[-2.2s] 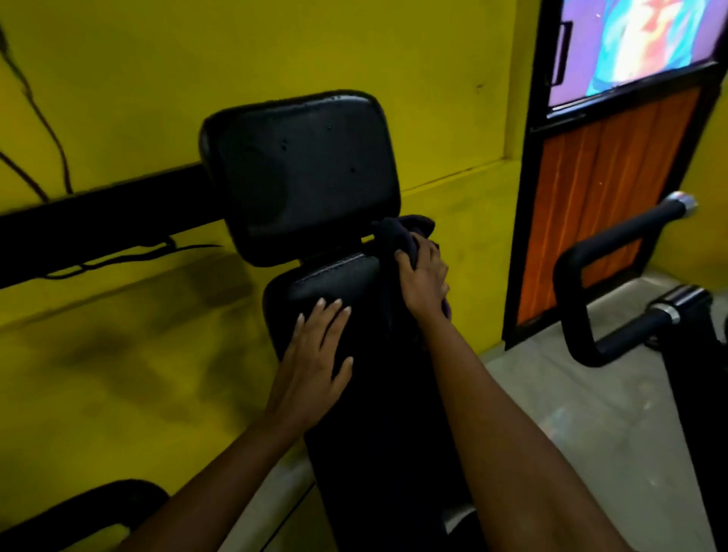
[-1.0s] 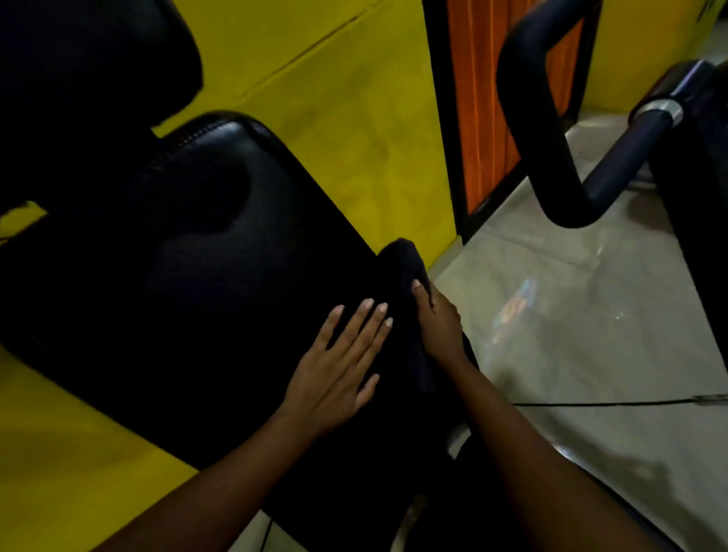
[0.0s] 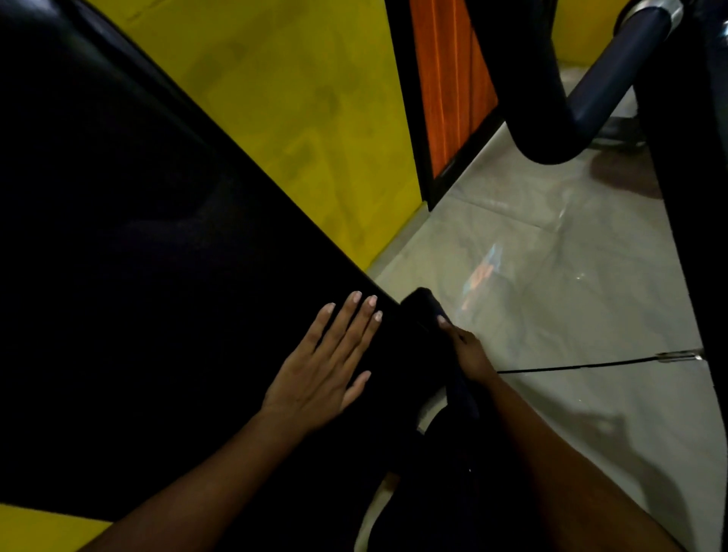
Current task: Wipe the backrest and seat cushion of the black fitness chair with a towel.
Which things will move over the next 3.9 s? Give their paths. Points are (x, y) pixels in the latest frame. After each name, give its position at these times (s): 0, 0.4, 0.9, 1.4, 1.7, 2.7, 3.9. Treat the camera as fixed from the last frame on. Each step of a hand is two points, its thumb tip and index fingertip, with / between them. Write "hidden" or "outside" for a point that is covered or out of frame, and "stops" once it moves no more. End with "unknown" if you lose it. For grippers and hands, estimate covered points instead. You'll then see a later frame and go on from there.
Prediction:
dark blue towel: (430, 339) (433, 339) (292, 517) outside outside outside (215, 504)
left hand: (370, 365)/(373, 305) (375, 364)/(370, 302) (239, 493)/(250, 400) outside unknown
right hand: (437, 318)/(428, 330) (437, 309)/(428, 325) (297, 435)/(260, 481) unknown

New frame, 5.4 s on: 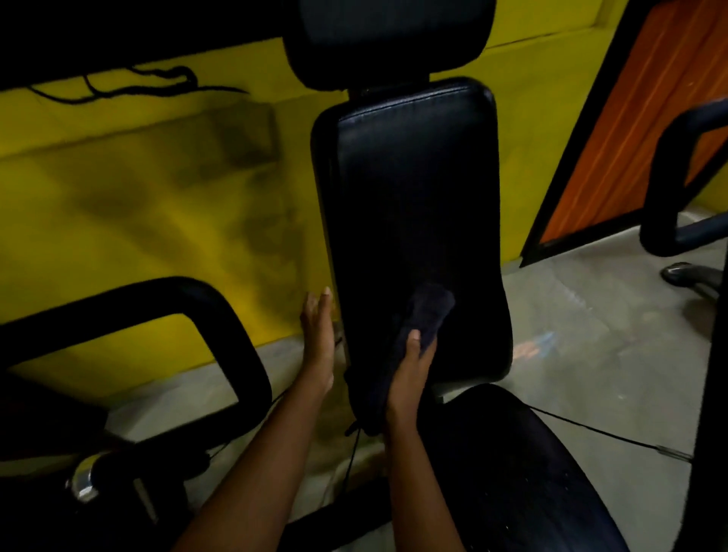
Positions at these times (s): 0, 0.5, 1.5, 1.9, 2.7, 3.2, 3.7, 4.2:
dark blue towel: (415, 330) (434, 281) (422, 314) (414, 337) (386, 5) outside outside outside
left hand: (332, 288)/(319, 281) (364, 277)/(344, 265) unknown
right hand: (415, 327)/(428, 313) (416, 277)/(443, 275) unknown

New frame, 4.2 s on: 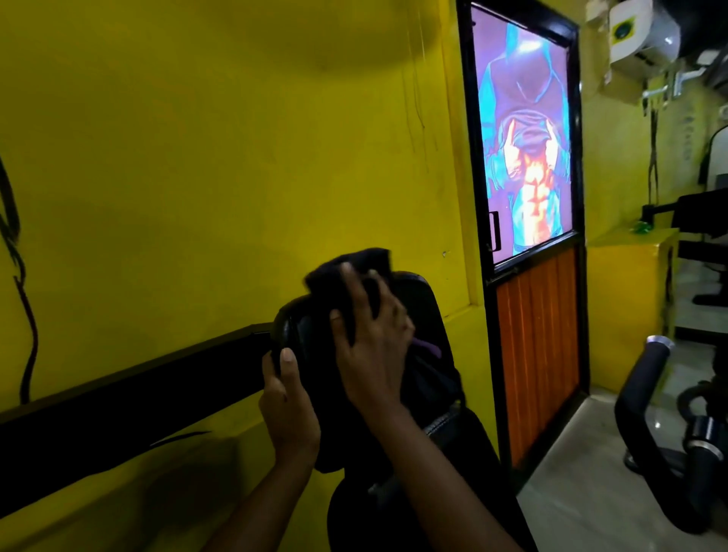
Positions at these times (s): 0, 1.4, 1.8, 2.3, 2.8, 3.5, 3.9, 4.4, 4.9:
dark blue towel: (362, 302) (446, 309) (436, 297) (421, 381) (418, 386) (312, 344) (336, 381) (424, 342) (399, 445)
left hand: (287, 346)/(279, 339) (320, 344)/(294, 336) (320, 343)/(297, 336) (320, 348)/(292, 333) (325, 381)/(286, 348) (234, 382)/(259, 369) (283, 373)/(318, 362) (324, 376)/(297, 357) (308, 413)/(304, 410)
right hand: (327, 308)/(339, 268) (447, 310)/(448, 311) (436, 298)/(445, 287) (395, 387)/(437, 372) (387, 397)/(432, 375) (284, 389)/(279, 347) (306, 414)/(311, 366) (407, 346)/(430, 322) (406, 451)/(415, 411)

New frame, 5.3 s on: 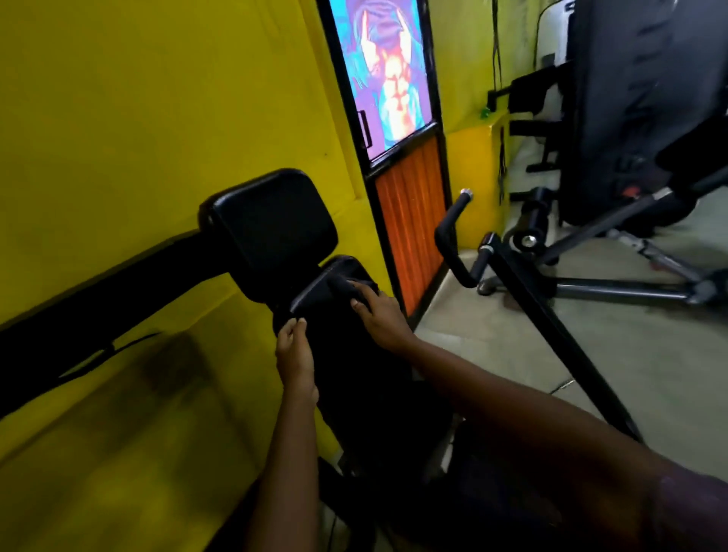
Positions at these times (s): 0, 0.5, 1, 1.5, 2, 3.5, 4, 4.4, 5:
dark blue towel: (353, 298) (489, 409) (571, 480) (530, 489) (481, 453) (544, 446) (515, 427) (503, 425) (534, 431)
left hand: (300, 322)/(296, 320) (448, 446)/(435, 446) (506, 541)/outside (463, 537)/outside (463, 522)/(462, 544) (530, 471)/(497, 460) (521, 465)/(491, 453) stops
right hand: (351, 301)/(349, 281) (495, 400)/(480, 383) (555, 525)/(528, 498) (511, 534)/(486, 520) (465, 469)/(451, 465) (541, 448)/(520, 433) (501, 436)/(484, 415) (491, 428)/(475, 415) (521, 430)/(507, 411)

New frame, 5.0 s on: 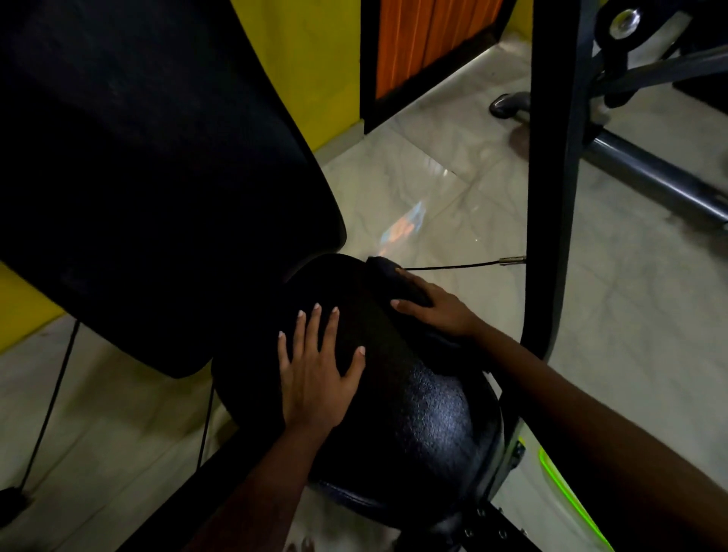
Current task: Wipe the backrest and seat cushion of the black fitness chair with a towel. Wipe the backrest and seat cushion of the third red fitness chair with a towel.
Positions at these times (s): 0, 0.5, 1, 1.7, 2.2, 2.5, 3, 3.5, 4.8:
dark blue towel: (412, 310) (459, 362) (471, 472) (325, 417) (271, 325) (307, 293) (303, 384) hidden hidden
left hand: (358, 348)/(331, 312) (392, 404)/(386, 356) (392, 404)/(384, 355) (220, 484)/(212, 462) (236, 397)/(236, 405) (236, 396)/(230, 407) (223, 435)/(230, 428) unknown
right hand: (391, 302)/(394, 266) (451, 352)/(451, 320) (413, 504)/(465, 451) (301, 503)/(262, 461) (225, 363)/(207, 332) (272, 310)/(264, 281) (273, 413)/(248, 380) unknown

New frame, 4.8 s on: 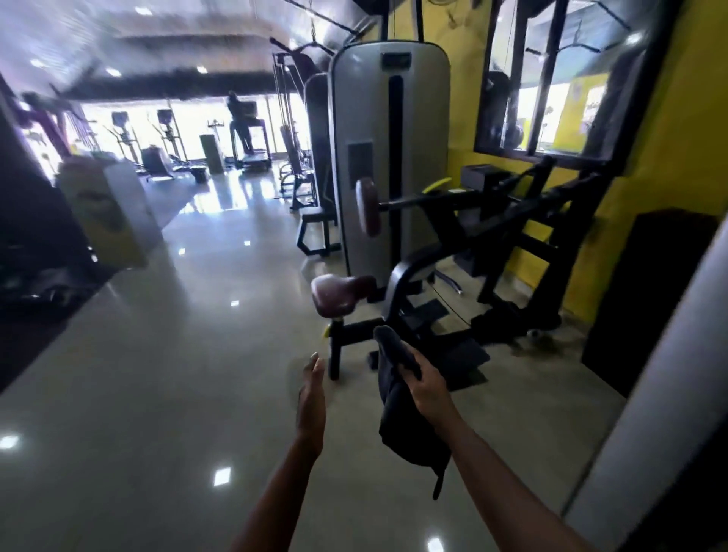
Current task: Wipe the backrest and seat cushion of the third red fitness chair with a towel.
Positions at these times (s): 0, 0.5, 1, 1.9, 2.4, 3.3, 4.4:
dark blue towel: (406, 404) (325, 294) (329, 227) (342, 218) (343, 212) (352, 198) (356, 213)
left hand: (318, 365)/(315, 353) (271, 256)/(279, 250) (298, 204)/(304, 204) (346, 190)/(355, 189) (348, 183)/(367, 185) (347, 185)/(372, 189) (343, 187)/(371, 184)
right hand: (398, 368)/(396, 346) (325, 265)/(327, 251) (333, 216)/(341, 208) (348, 214)/(357, 214) (344, 209)/(351, 213) (354, 189)/(359, 192) (356, 207)/(363, 209)

